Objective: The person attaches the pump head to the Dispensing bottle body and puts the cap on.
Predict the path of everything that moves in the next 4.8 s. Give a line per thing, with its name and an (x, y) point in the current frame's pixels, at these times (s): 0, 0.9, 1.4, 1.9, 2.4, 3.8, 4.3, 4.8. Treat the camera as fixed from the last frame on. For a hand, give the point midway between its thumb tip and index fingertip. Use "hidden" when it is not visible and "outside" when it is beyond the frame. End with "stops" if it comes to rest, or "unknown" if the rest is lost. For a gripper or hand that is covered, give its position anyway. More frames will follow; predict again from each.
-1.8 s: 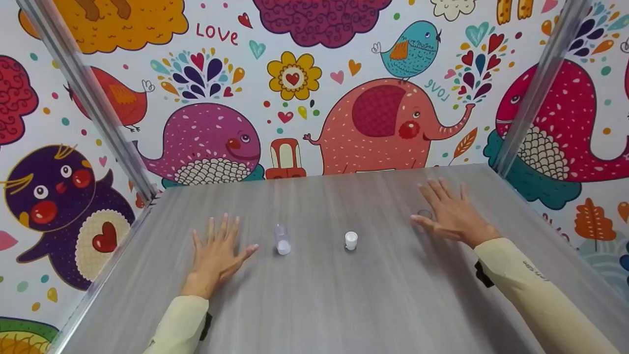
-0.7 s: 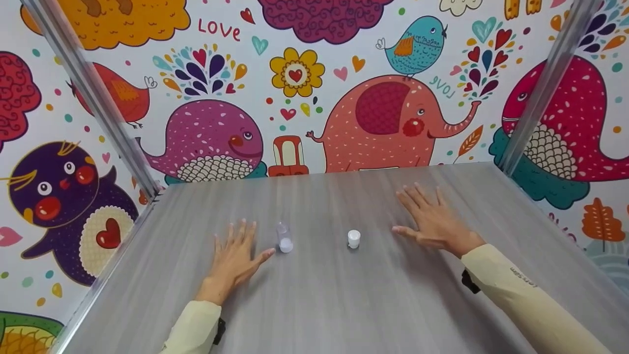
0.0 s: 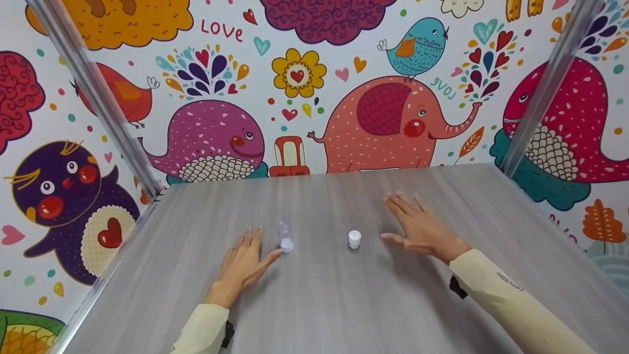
left hand: (270, 244) (276, 245) (282, 240) (285, 238) (286, 234) (286, 238) stops
right hand: (383, 223) (371, 232) (363, 235) (357, 237) (354, 239) stops

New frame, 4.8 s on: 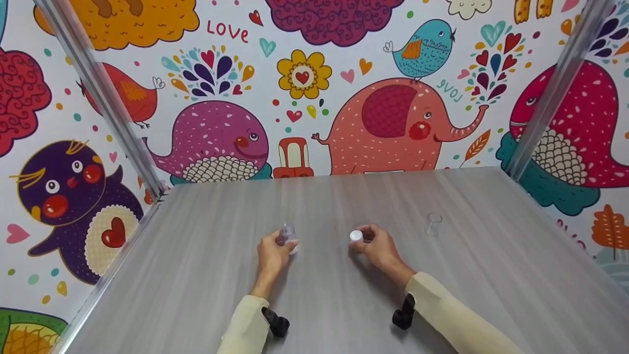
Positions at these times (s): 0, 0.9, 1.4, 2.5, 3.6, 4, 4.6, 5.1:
white pump head: (356, 236) (351, 230) (347, 229) (336, 225) (325, 222) (321, 221) (312, 221) (304, 217)
right hand: (355, 244) (350, 235) (345, 235) (332, 230) (319, 228) (315, 226) (307, 228) (297, 223)

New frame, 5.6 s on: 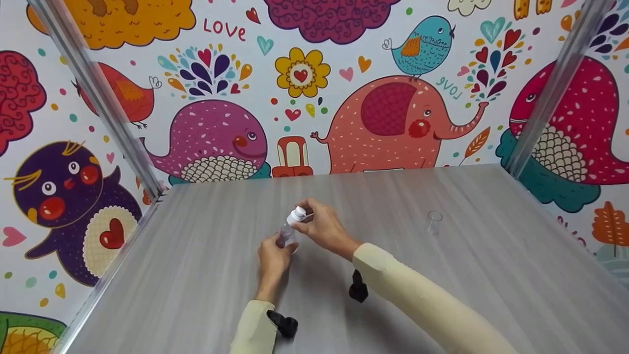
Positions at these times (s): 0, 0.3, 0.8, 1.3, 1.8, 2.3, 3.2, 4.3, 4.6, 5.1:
white pump head: (296, 215) (292, 215) (287, 216) stops
right hand: (294, 222) (289, 221) (284, 220) (283, 222) (283, 226) (281, 226) (281, 230) (279, 231) (284, 224) (281, 225)

